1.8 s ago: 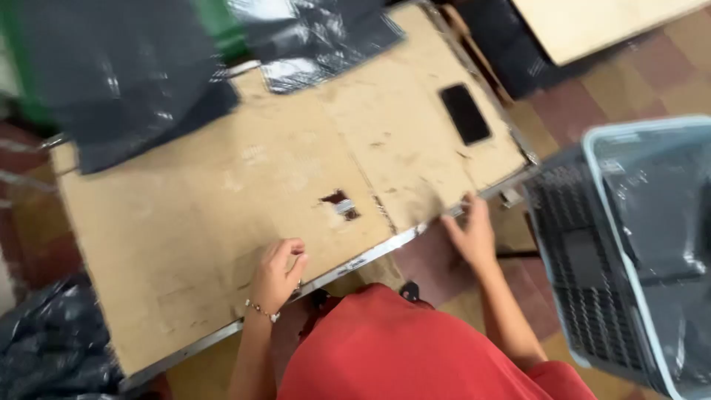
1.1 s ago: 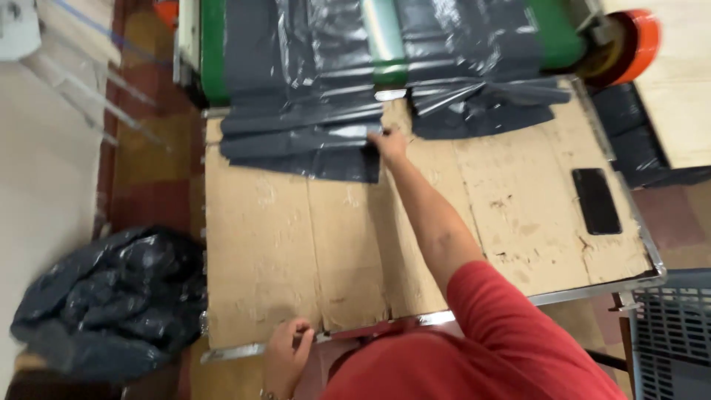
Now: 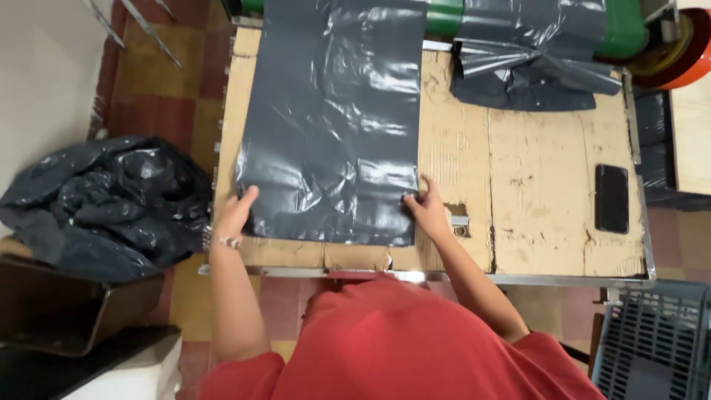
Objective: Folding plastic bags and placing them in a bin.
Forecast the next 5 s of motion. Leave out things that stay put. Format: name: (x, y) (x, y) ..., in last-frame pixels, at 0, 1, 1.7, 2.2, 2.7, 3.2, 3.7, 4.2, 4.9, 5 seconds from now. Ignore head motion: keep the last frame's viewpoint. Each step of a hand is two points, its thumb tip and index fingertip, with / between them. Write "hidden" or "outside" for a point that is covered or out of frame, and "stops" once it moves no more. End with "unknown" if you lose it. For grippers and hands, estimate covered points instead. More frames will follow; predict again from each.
dark gray plastic bag: (337, 117) (374, 129) (365, 109) (362, 106) (361, 156) (364, 160) (380, 197) (380, 186) (326, 178) (326, 178)
dark gray plastic bag: (533, 53) (533, 53) (533, 53) (533, 53) (533, 53) (533, 53) (533, 53) (533, 53) (538, 27) (536, 28)
left hand: (261, 183)/(249, 191) (264, 66)/(256, 66) (284, 73)/(275, 70) (353, 111)/(348, 105) (252, 109)/(270, 111) (319, 221)/(313, 190) (364, 213)/(362, 211) (331, 173)/(325, 170) (448, 92)/(437, 88) (452, 85)/(441, 82)
right hand: (407, 199)/(424, 175) (471, 100)/(472, 96) (415, 62)/(439, 53) (406, 45)/(416, 35) (444, 184)/(430, 172) (428, 219)/(427, 188) (371, 257)/(362, 248) (427, 214)/(417, 217) (565, 107)/(579, 99) (560, 108)/(566, 104)

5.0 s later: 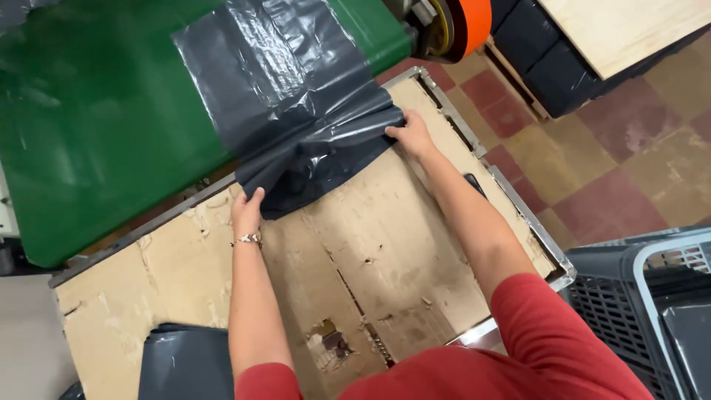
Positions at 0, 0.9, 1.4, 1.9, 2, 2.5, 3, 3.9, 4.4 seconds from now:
dark gray plastic bag: (289, 100) (327, 250) outside (318, 279) (316, 228) (325, 204) (310, 203) (334, 275) (362, 292)
left hand: (267, 186)/(260, 185) (302, 335)/(276, 312) outside (191, 239)/(193, 239) (196, 188)/(194, 195) (247, 200)/(238, 203) (299, 205)/(307, 201) (330, 325)/(312, 303) (382, 320)/(378, 317)
right hand: (384, 129)/(391, 117) (438, 276)/(451, 240) (641, 394)/outside (411, 156)/(428, 136) (385, 123)/(399, 110) (358, 123)/(374, 107) (344, 123)/(352, 120) (434, 278)/(412, 258) (387, 349)/(380, 332)

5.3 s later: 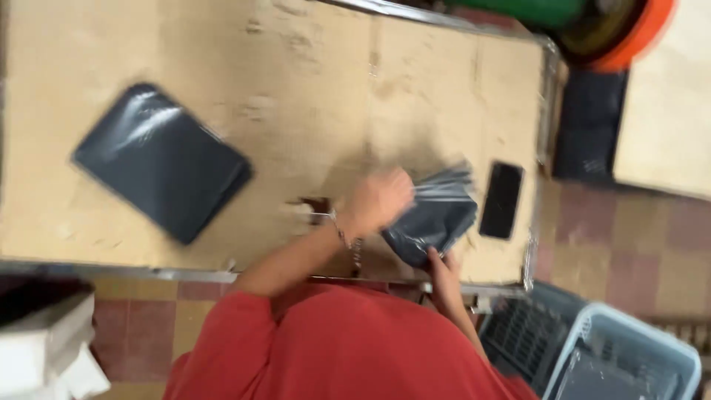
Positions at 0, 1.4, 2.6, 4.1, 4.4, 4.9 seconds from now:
dark gray plastic bag: (431, 217) (174, 153) (466, 344) outside outside outside
left hand: (420, 198)/(408, 196) (154, 155)/(110, 113) (320, 337)/(325, 325) outside outside outside
right hand: (428, 246)/(429, 243) (146, 245)/(134, 209) outside outside outside outside

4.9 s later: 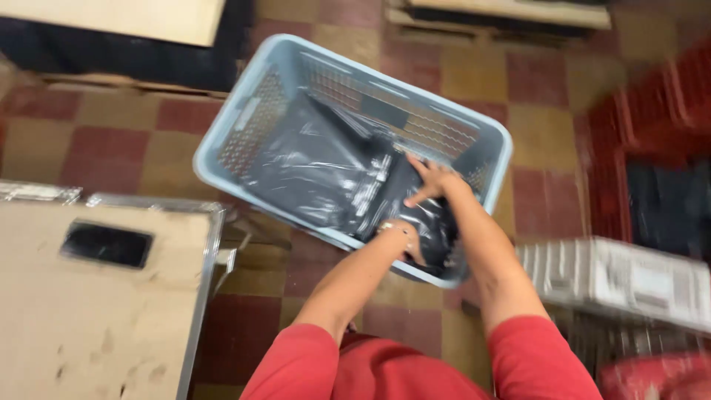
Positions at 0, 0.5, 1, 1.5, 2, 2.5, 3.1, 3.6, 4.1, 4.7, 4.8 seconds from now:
dark gray plastic bag: (409, 211) (422, 189) hidden hidden hidden hidden hidden hidden hidden hidden hidden
left hand: (445, 268)/(434, 260) (272, 334)/(275, 329) outside outside outside outside outside outside outside outside outside
right hand: (405, 210)/(409, 156) (419, 177)/(440, 137) (111, 389)/(103, 377) outside/(68, 389) (91, 398)/(74, 384) (93, 397)/(76, 382) outside/(74, 385) outside/(73, 386) outside/(73, 386) outside/(63, 394) outside/(61, 392)

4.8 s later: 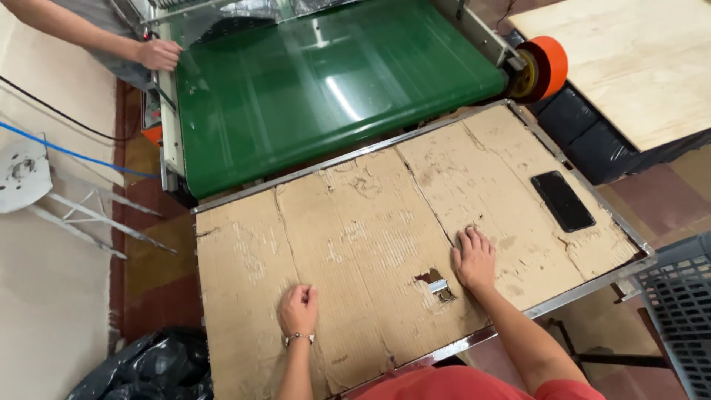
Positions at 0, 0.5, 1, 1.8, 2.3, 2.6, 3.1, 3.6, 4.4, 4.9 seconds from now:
dark gray plastic bag: hidden hidden hidden (260, 84) (269, 128) (280, 192) (304, 249) (306, 246) (311, 250) (322, 270)
dark gray plastic bag: hidden hidden hidden (387, 54) (403, 86) (420, 213) stops
left hand: (312, 288)/(309, 295) (312, 289)/(309, 295) (303, 244)/(306, 247) (260, 181)/(281, 179) (270, 210)/(266, 224) (272, 312)/(284, 322) (260, 333)/(232, 332) (283, 327)/(254, 320) (295, 331)/(273, 320) (314, 380)/(312, 372)
right hand: (453, 247)/(459, 232) (453, 248)/(459, 233) (436, 206)/(439, 200) (420, 122)/(413, 132) (443, 156)/(443, 165) (424, 255)/(392, 271) (373, 252)/(389, 245) (379, 254)/(386, 251) (377, 275)/(394, 268) (383, 263)/(379, 242)

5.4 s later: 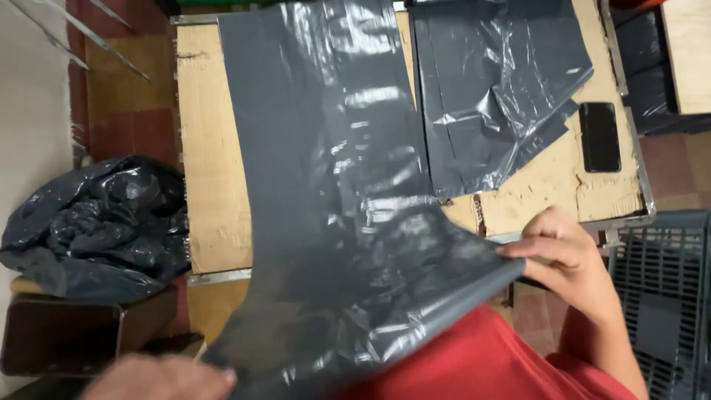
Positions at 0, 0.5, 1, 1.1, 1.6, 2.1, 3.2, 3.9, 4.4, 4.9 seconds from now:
dark gray plastic bag: (339, 211) (322, 105) (327, 108) (328, 109) (326, 101) (335, 152) (344, 184) (313, 179) stops
dark gray plastic bag: (494, 83) (494, 83) (494, 83) (494, 83) (494, 83) (494, 83) (494, 83) (587, 62) (628, 11) (669, 22)
left hand: outside/(237, 376) (167, 30)/(207, 55) (243, 68)/(213, 52) (271, 69)/(242, 48) (268, 79)/(301, 86) (255, 134)/(226, 124) (289, 169)/(307, 190) (399, 157)/(393, 151) (433, 145)/(418, 149) (426, 145)/(421, 143)
right hand: (513, 268)/(504, 250) (391, 38)/(389, 35) (372, 42)/(396, 27) (368, 45)/(394, 25) (381, 36)/outside (429, 157)/(414, 161) (368, 227)/(368, 238) (560, 118)/(564, 112) (581, 51)/(576, 57) (596, 77)/(586, 76)

